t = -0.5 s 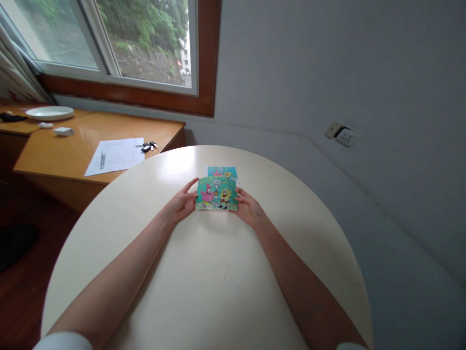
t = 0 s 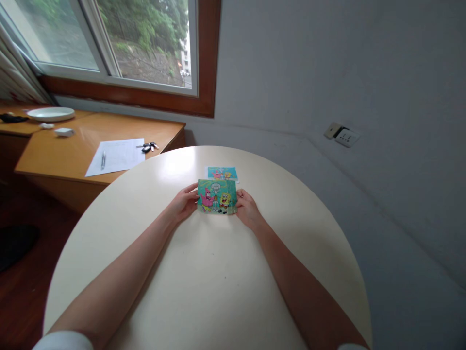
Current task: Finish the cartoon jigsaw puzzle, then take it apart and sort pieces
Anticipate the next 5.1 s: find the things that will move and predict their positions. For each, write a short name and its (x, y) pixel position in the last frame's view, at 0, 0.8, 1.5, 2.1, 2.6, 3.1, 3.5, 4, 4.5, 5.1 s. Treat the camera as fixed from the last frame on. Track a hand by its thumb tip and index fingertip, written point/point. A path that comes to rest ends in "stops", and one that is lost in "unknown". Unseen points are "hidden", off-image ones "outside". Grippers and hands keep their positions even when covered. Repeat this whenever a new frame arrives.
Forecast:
left hand: (201, 198)/(206, 183) (207, 198)/(210, 189) (208, 199)/(211, 191) (220, 211)/(212, 181) (222, 212)/(219, 188) (225, 212)/(225, 192) (223, 215)/(228, 196) (220, 213)/(224, 195) (222, 214)/(223, 194) (228, 215)/(223, 199)
right hand: (236, 205)/(241, 196) (235, 205)/(236, 193) (234, 204)/(232, 194) (220, 207)/(237, 181) (220, 213)/(228, 184) (222, 213)/(228, 184) (222, 216)/(225, 186) (224, 210)/(220, 193) (223, 213)/(217, 196) (217, 220)/(215, 189)

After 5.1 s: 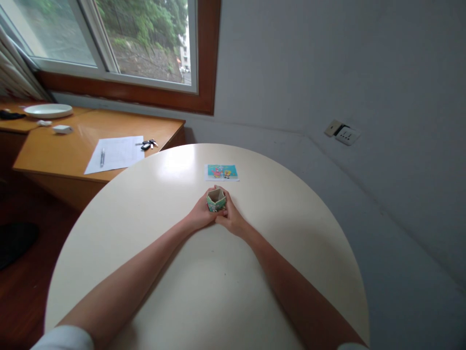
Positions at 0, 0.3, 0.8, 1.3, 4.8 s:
cartoon jigsaw puzzle: (216, 200) (214, 198) (223, 199) (224, 199) (238, 215)
right hand: (217, 218)/(215, 187) (211, 214)/(216, 185) (211, 206)/(218, 189) (213, 203)/(220, 189) (265, 187)/(264, 185)

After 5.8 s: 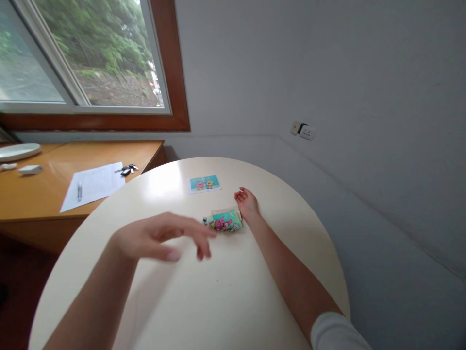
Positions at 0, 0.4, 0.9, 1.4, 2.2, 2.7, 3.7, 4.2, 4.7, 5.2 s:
cartoon jigsaw puzzle: (226, 222) (229, 220) (217, 216) (211, 214) (213, 215) (213, 215) (213, 215) (212, 216) (213, 218) (213, 222)
left hand: (187, 260)/(210, 236) (234, 237)/(229, 215) (204, 216)/(209, 214) (202, 215)/(203, 205) (208, 209)/(201, 201) (203, 207)/(204, 204) (203, 208)/(205, 204) (206, 208)/(204, 210) (207, 208)/(206, 214) (205, 209)/(206, 214)
right hand: (243, 190)/(242, 189) (242, 189)/(240, 189) (216, 201)/(213, 204) (208, 208)/(205, 203) (214, 201)/(215, 198) (213, 207)/(217, 200) (214, 206)/(215, 201) (211, 203)/(215, 212) (211, 205)/(213, 208) (207, 212)/(212, 213)

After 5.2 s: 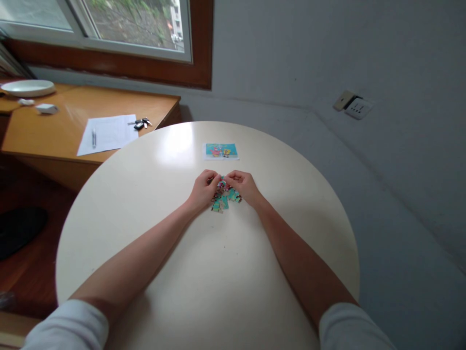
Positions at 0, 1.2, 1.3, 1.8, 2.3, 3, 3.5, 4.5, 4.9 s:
left hand: (220, 176)/(219, 182) (216, 174)/(214, 168) (218, 175)/(216, 169) (223, 178)/(219, 169) (225, 182)/(223, 173) (221, 180)/(218, 175) (219, 178)/(219, 177) (221, 181)/(222, 183) (216, 176)/(216, 178)

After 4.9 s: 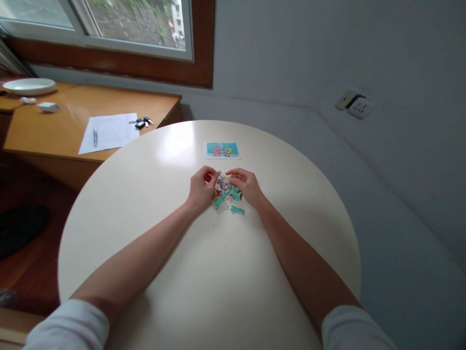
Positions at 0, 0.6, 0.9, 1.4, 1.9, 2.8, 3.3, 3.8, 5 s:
cartoon jigsaw puzzle: (226, 191) (230, 187) (231, 184) (228, 179) (227, 180) (228, 181) (225, 182) (227, 186) (226, 186)
left hand: (218, 175)/(217, 177) (223, 186)/(227, 174) (230, 188)/(231, 180) (222, 175)/(221, 178) (222, 176)/(222, 175) (222, 177)/(219, 182) (218, 175)/(217, 178) (222, 184)/(227, 181) (222, 186)/(225, 179)
right hand: (228, 179)/(226, 176) (233, 198)/(225, 181) (232, 188)/(229, 180) (233, 172)/(233, 167) (232, 176)/(231, 169) (232, 173)/(231, 179) (230, 177)/(230, 177) (228, 179)/(226, 174) (228, 183)/(223, 175)

